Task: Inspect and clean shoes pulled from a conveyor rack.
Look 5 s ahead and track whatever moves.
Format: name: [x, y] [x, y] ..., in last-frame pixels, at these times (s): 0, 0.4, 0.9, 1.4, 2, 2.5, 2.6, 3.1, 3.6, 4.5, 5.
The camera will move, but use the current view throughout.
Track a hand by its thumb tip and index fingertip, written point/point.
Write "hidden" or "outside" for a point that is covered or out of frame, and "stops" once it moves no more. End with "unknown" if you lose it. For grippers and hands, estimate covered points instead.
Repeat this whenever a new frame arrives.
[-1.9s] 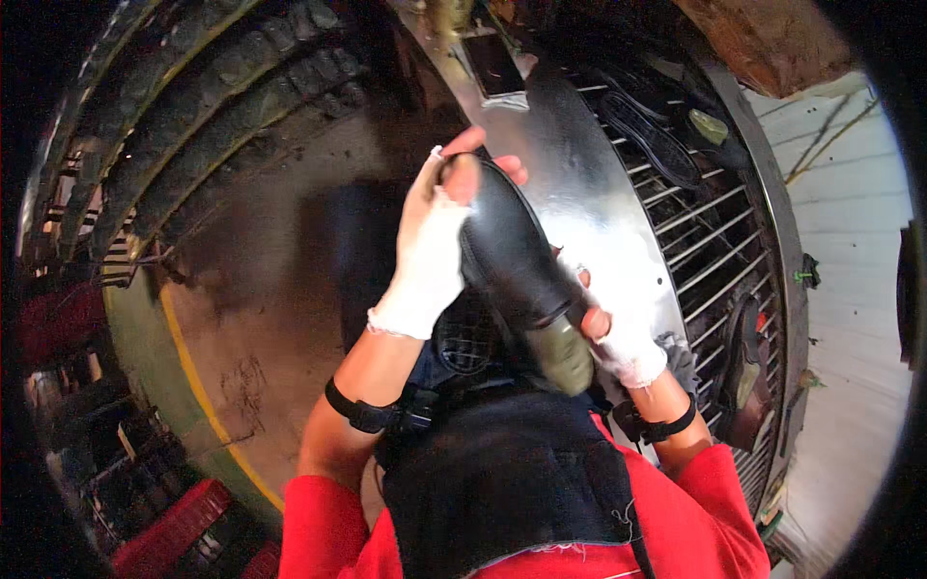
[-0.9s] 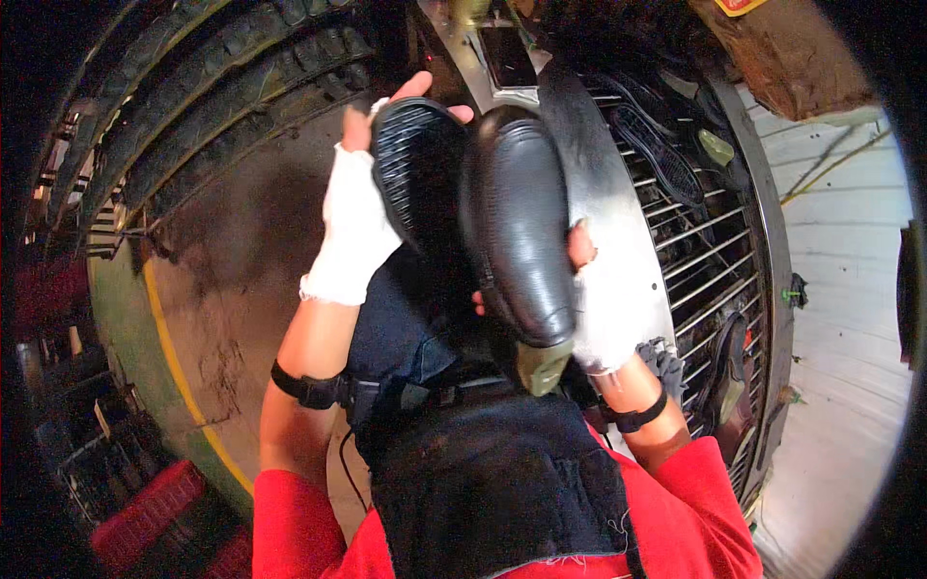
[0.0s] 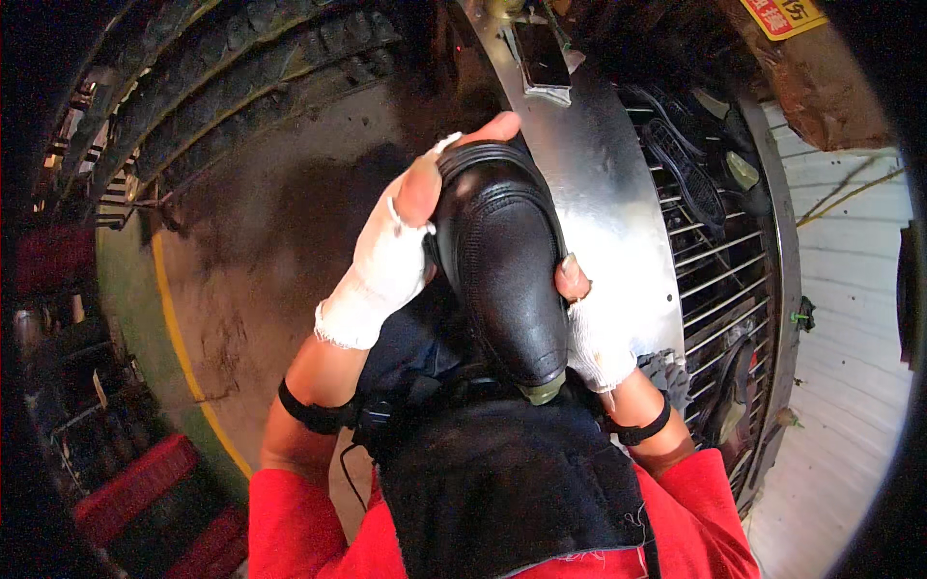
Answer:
black leather shoe upper on green last: [507, 275] [389, 309] [394, 331] [516, 322] [571, 263] [558, 213] [551, 221] [517, 255] [486, 287] [467, 367] [417, 266]
black rubber sole: [471, 156] [398, 199] [419, 244] [538, 218] [506, 243] [500, 227] [509, 300] [478, 271] [495, 317] [478, 294] [468, 201]
left hand: [430, 186]/[499, 125] [342, 314]/[355, 137] [360, 256]/[398, 200] [597, 324]/[586, 174] [557, 306]/[493, 184] [518, 312]/[528, 203] [471, 319]/[515, 266] [476, 216]/[468, 165] [482, 274]/[473, 220] [462, 269]/[459, 189] [492, 322]/[504, 262]
right hand: [564, 247]/[514, 276] [485, 282]/[489, 322] [511, 330]/[498, 285] [584, 299]/[557, 171] [586, 334]/[586, 269] [580, 303]/[570, 226] [575, 244]/[549, 205] [499, 197]/[496, 172] [508, 270]/[521, 231] [501, 261]/[488, 188] [641, 292]/[583, 237]

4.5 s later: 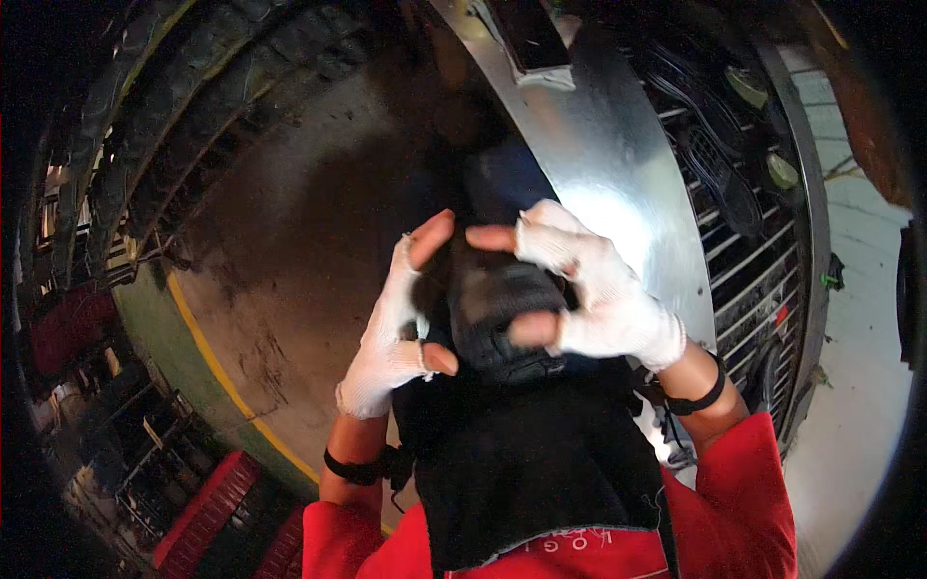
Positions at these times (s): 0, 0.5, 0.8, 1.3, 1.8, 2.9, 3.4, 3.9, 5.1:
black leather shoe upper on green last: [500, 362] [436, 288] [450, 299] [452, 307] [526, 288] [769, 359] stops
black rubber sole: [500, 297] [464, 210] [464, 231] [448, 213] [471, 310] [761, 347] stops
black leather shoe upper on green last: [784, 177] [784, 177] [784, 177] [784, 177] [784, 177] [784, 177] [784, 177] [773, 206] [605, 305]
black rubber sole: [720, 179] [720, 179] [720, 179] [720, 179] [720, 179] [729, 200] [500, 250] [491, 278] [485, 302]
left hand: [473, 353]/[456, 226] [509, 425]/[506, 458] [331, 309]/[405, 254] [436, 429]/[431, 306] [430, 341]/[442, 190] [470, 284]/[484, 257] [495, 257]/[490, 222] [477, 281]/[479, 249] [473, 205]/[475, 169]
right hand: [514, 339]/[488, 241] [666, 392]/[606, 317] [587, 414]/[564, 360] [510, 451]/[545, 318] [554, 294]/[501, 304] [707, 206]/[736, 173] [762, 201]/[763, 188] [782, 198]/[777, 197] [657, 300]/[617, 260]

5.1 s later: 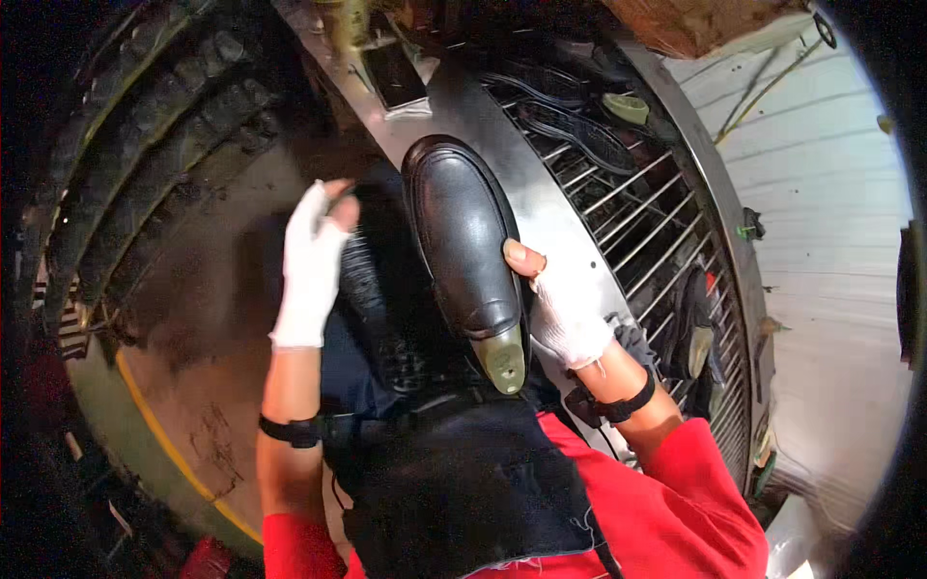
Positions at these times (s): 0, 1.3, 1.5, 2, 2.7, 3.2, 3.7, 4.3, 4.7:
black leather shoe upper on green last: [466, 253] [358, 289] [331, 298] [312, 373] [428, 286] [363, 241] [393, 216] [354, 214] [336, 213]
black rubber sole: [380, 297] [317, 188] [272, 215] [294, 284] [394, 191] [317, 226] [348, 215] [358, 255] [356, 291]
left hand: [358, 213]/[360, 188] [245, 229]/[337, 154] [317, 344]/[293, 183] [221, 387]/[244, 245] [451, 289]/[401, 170] [386, 227]/[299, 169] [433, 292]/[359, 183] [321, 217]/[301, 178] [376, 338]/[367, 293]
right hand: [513, 238]/[480, 227] [436, 248]/[396, 286] [402, 260]/[383, 313] [393, 329]/[391, 290] [407, 269]/[376, 176] [417, 305]/[430, 217] [432, 310]/[452, 222] [368, 190]/[369, 171] [407, 313]/[400, 275]

